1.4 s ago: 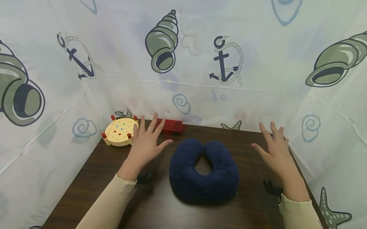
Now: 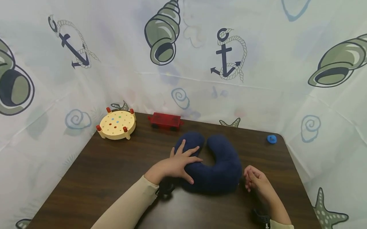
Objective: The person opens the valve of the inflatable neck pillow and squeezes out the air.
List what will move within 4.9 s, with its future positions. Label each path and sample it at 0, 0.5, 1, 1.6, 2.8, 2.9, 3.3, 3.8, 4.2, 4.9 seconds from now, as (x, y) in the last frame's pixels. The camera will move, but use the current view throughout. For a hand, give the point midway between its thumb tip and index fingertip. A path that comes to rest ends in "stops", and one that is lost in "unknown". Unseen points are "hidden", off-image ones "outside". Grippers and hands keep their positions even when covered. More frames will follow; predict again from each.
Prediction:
navy blue inflatable neck pillow: (210, 170) (214, 159) (215, 156) (216, 154) (215, 148) (215, 149) (218, 147) (219, 147) (218, 147) (216, 152)
left hand: (194, 171) (198, 161) (200, 158) (200, 154) (194, 151) (195, 150) (198, 148) (199, 147) (195, 147) (194, 148)
right hand: (239, 172) (238, 169) (240, 166) (237, 168) (217, 165) (214, 165) (201, 162) (193, 157) (190, 157) (212, 153)

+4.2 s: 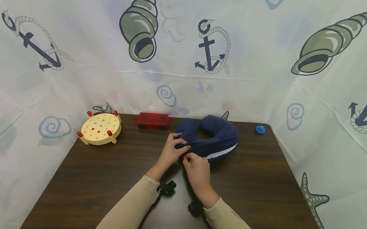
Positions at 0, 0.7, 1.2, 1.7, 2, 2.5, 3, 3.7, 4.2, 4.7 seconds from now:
left hand: (184, 146) (184, 147) (199, 161) (198, 158) (197, 157) (194, 149) (198, 155) (200, 159) stops
right hand: (179, 156) (201, 150) (211, 160) (212, 155) (212, 153) (210, 153) (203, 159) (208, 160) (208, 160) (212, 159)

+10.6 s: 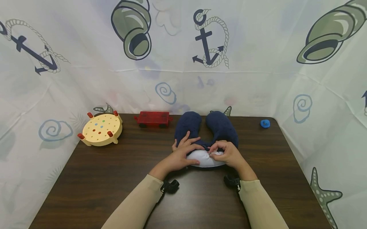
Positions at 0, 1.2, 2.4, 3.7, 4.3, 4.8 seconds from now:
left hand: (197, 156) (192, 146) stops

